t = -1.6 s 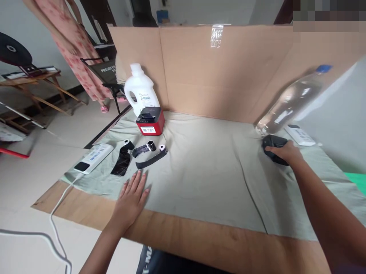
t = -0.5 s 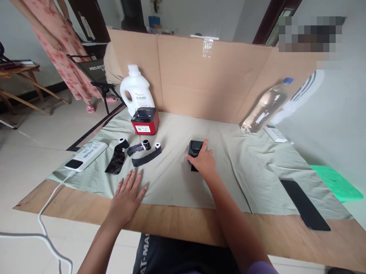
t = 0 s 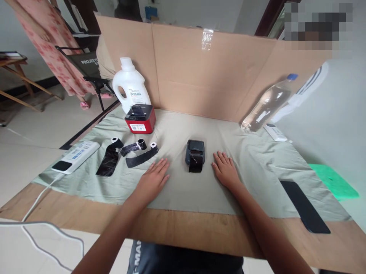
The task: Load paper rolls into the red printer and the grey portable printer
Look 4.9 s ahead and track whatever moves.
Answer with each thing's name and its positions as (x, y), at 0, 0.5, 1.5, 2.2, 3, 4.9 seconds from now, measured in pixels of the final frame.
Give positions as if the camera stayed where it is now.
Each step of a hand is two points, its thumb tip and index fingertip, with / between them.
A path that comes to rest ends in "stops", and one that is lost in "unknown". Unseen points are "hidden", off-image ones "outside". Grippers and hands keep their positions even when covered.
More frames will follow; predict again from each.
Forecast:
small paper roll with short black tail: (196, 161) (196, 161) (196, 161) (196, 161) (196, 161) (159, 132)
left hand: (168, 176)/(170, 164) (171, 180)/(175, 166) (188, 149)/(187, 147) (187, 150)/(185, 149) (186, 146)/(189, 145) unknown
right hand: (214, 164)/(215, 155) (215, 166)/(216, 156) (208, 142)/(207, 137) (207, 141)/(205, 138) (205, 142)/(201, 141) (155, 131)/(157, 128)

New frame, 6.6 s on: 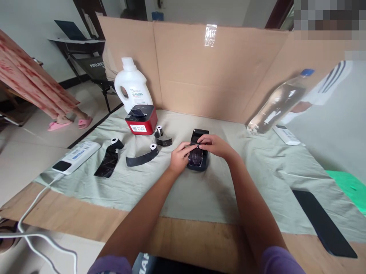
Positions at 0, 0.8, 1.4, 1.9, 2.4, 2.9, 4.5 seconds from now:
grey portable printer: (198, 154) (198, 149) (198, 154) (198, 156) (198, 156) (199, 156) (270, 146)
left hand: (189, 150)/(198, 146) (198, 159)/(201, 156) (197, 162)/(202, 158) (189, 150)/(191, 145) (192, 150)/(190, 145) (188, 151)/(192, 148) (242, 139)/(241, 133)
right hand: (200, 147)/(197, 144) (202, 149)/(200, 146) (202, 144)/(201, 144) (202, 150)/(200, 145) (201, 150)/(206, 145) (206, 156)/(202, 153) (280, 141)/(298, 131)

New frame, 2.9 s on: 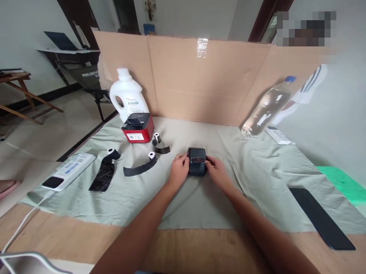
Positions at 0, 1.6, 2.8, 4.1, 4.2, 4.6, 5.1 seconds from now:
grey portable printer: (197, 161) (263, 146) stops
red printer with black lid: (138, 128) (138, 128) (145, 116) (202, 154) stops
left hand: (186, 157)/(190, 154) (237, 141)/(235, 136) (130, 122)/(134, 114) (193, 165)/(191, 155) (193, 165)/(190, 155) (193, 166)/(189, 153) (195, 166)/(190, 156)
right hand: (204, 160)/(201, 157) (271, 142)/(287, 131) (141, 128)/(154, 104) (201, 168)/(218, 147) (201, 169)/(218, 147) (201, 168)/(217, 148) (201, 168)/(213, 148)

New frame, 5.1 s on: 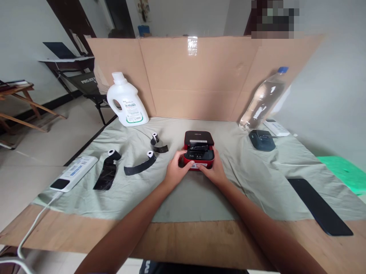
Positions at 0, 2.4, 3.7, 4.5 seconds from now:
red printer with black lid: (199, 150) (190, 144) (194, 146) (199, 145)
wide paper roll with glossy black tail: (109, 167) (109, 167) (154, 154) (198, 153)
thick white paper roll with matte black tail: hidden (122, 132) (132, 146) (132, 146)
left hand: (192, 162)/(187, 153) (192, 164)/(188, 147) (190, 165)/(186, 149) (188, 163)/(196, 158)
right hand: (198, 164)/(209, 144) (129, 135)/(127, 128) (155, 147)/(147, 138) (195, 145)/(192, 143)

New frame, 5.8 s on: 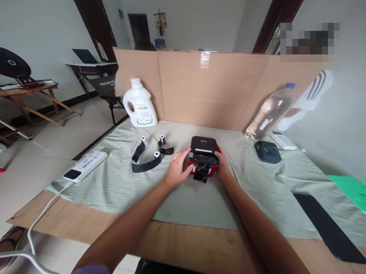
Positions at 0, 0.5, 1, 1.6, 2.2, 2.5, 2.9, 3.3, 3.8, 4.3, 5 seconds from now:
red printer with black lid: (204, 155) (203, 156) (196, 147) (112, 124) (135, 129) (138, 129) stops
wide paper roll with glossy black tail: (202, 167) (202, 167) (192, 157) (105, 133) (130, 136) stops
thick white paper roll with matte black tail: (141, 146) (141, 146) (141, 146) (141, 146) (141, 146) (141, 146) (141, 146) (153, 145) (140, 153) (133, 157) (129, 158)
right hand: (215, 152)/(213, 142) (216, 153)/(213, 144) (194, 163)/(205, 141) (112, 129)/(114, 117) (139, 135)/(141, 129) (148, 134)/(147, 129) (210, 147)/(208, 144) (253, 165)/(250, 164) (252, 166)/(250, 163) (252, 166)/(249, 163) (237, 172)/(240, 163)

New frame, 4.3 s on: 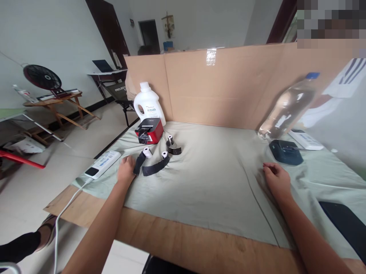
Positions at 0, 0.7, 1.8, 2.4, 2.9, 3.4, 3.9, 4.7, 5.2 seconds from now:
grey portable printer: (286, 152) (286, 152) (286, 152) (286, 152) (285, 149) (238, 152) (209, 163) stops
left hand: (137, 163)/(134, 155) (134, 170)/(131, 158) (163, 208)/(155, 210) (170, 202)/(164, 208) (194, 205)/(203, 190) (195, 206)/(204, 190) (195, 206)/(202, 190) (200, 160)/(199, 161) (198, 162)/(201, 161)
right hand: (266, 167)/(263, 164) (250, 174)/(252, 164) (249, 226)/(244, 231) (242, 232)/(248, 238) (277, 155)/(299, 155) (233, 161)/(251, 157) (200, 171)/(218, 167) (205, 179)/(218, 169) (195, 194)/(199, 173)

